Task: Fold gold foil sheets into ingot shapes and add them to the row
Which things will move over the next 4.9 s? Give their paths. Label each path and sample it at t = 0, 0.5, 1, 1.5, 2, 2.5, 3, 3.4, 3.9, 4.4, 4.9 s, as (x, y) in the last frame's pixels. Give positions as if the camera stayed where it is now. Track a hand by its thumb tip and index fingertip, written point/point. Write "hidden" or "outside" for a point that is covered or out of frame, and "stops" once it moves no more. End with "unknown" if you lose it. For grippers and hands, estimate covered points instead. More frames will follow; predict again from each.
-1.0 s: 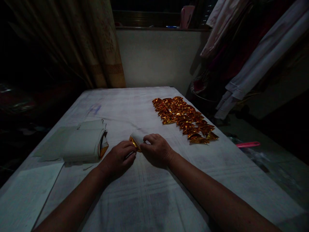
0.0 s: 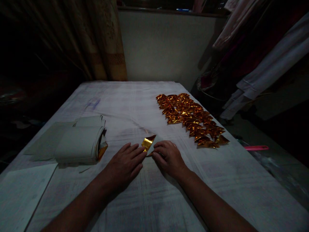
gold foil sheet with white backing: (149, 144) (148, 143) (148, 143) (148, 144) (148, 145) (152, 146) (150, 149) (147, 152) (145, 151) (140, 152) (139, 151)
left hand: (141, 164)/(148, 153) (142, 165)/(149, 153) (141, 165)/(152, 155) (142, 166)/(150, 157) (143, 165)/(149, 157) (142, 165)/(147, 159) (141, 158)/(146, 155) (143, 163)/(145, 160) (141, 161)/(146, 158) (140, 168)/(144, 166) (142, 170)/(148, 163)
right hand: (153, 152)/(152, 155) (151, 150)/(154, 153) (151, 149)/(154, 152) (149, 149)/(153, 148) (155, 149)/(156, 147) (168, 144)/(161, 137) (162, 150)/(156, 140) (161, 154)/(153, 145) (152, 159)/(148, 159) (149, 160)/(148, 160) (148, 156)/(149, 157)

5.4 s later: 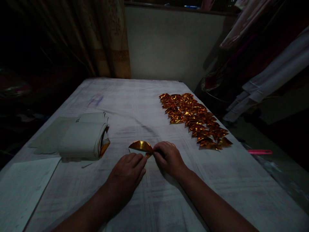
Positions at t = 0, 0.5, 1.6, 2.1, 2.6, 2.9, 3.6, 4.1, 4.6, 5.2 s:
left hand: (144, 168)/(150, 158) (144, 167)/(150, 160) (142, 168)/(150, 160) (143, 167)/(149, 162) (140, 166)/(143, 164) (122, 151)/(126, 147) (132, 156)/(135, 154) (134, 158)/(135, 156) stops
right hand: (156, 153)/(153, 153) (153, 152)/(152, 152) (148, 153)/(151, 149) (151, 150)/(149, 148) (150, 155)/(146, 150) (150, 154)/(146, 150) (151, 155)/(146, 153) (149, 161)/(146, 155) (144, 164)/(146, 156) (143, 157)/(146, 158)

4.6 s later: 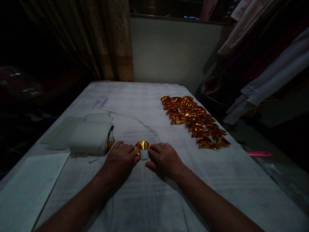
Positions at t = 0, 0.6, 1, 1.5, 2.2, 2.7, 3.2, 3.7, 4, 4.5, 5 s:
left hand: (139, 155)/(137, 154) (138, 154)/(138, 152) (133, 152)/(136, 153) (134, 150)/(132, 154) (131, 150)/(135, 145) (131, 151)/(141, 144) (139, 158)/(146, 148) (140, 166)/(143, 152) (138, 166)/(142, 151) (145, 162)/(146, 149) (138, 160)/(142, 150)
right hand: (146, 161)/(148, 154) (146, 154)/(148, 156) (148, 153)/(147, 151) (148, 146)/(148, 146) (148, 143)/(150, 145) (143, 154)/(141, 141) (146, 158)/(147, 144) (150, 166)/(151, 150) (144, 164)/(143, 148) (153, 164)/(152, 148) (152, 163)/(152, 148)

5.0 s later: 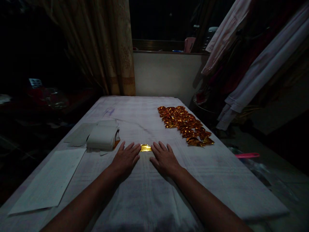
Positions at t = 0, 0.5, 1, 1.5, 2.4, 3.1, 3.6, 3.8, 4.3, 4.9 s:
left hand: (138, 155)/(142, 148) (136, 150)/(138, 151) (139, 150)/(140, 150) (137, 149)/(137, 150) (140, 152)/(139, 153) (142, 153)/(143, 149) (141, 146)/(142, 146) (141, 146)/(142, 146) (141, 147)/(143, 145) (139, 147)/(140, 150)
right hand: (150, 158)/(150, 146) (149, 151)/(147, 148) (154, 145)/(154, 148) (148, 160)/(149, 148) (151, 152)/(152, 152) (154, 150)/(154, 150) (152, 148)/(151, 148) stops

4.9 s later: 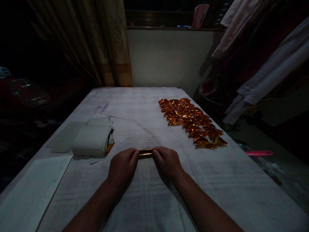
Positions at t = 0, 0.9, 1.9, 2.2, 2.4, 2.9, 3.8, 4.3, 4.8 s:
gold foil sheet with white backing: (146, 153) (146, 153) (145, 153) (145, 152) (145, 152) (146, 152) (174, 128) stops
right hand: (154, 150)/(149, 152) (153, 151)/(148, 154) (154, 151)/(153, 153) (154, 150)/(152, 153) (153, 151)/(151, 154) (154, 151)/(151, 154) (185, 128)/(182, 128) (186, 129)/(184, 128) (174, 135)/(173, 132)

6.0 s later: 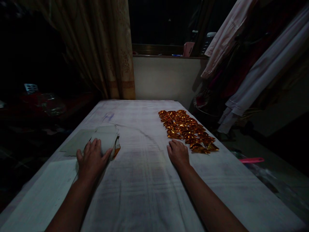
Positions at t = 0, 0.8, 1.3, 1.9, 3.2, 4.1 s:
gold foil sheet with white backing: (101, 145) (102, 143) (102, 144) (107, 147) (149, 159) (151, 169)
left hand: (108, 148)/(100, 141) (108, 149)/(103, 142) (107, 148)/(107, 144) (103, 143)/(106, 140) (136, 170)/(147, 159) (142, 167)/(142, 169)
right hand: (169, 146)/(169, 144) (169, 146)/(168, 145) (169, 148)/(169, 144) (171, 146)/(170, 141) (146, 179)/(146, 161) (156, 166)/(156, 168)

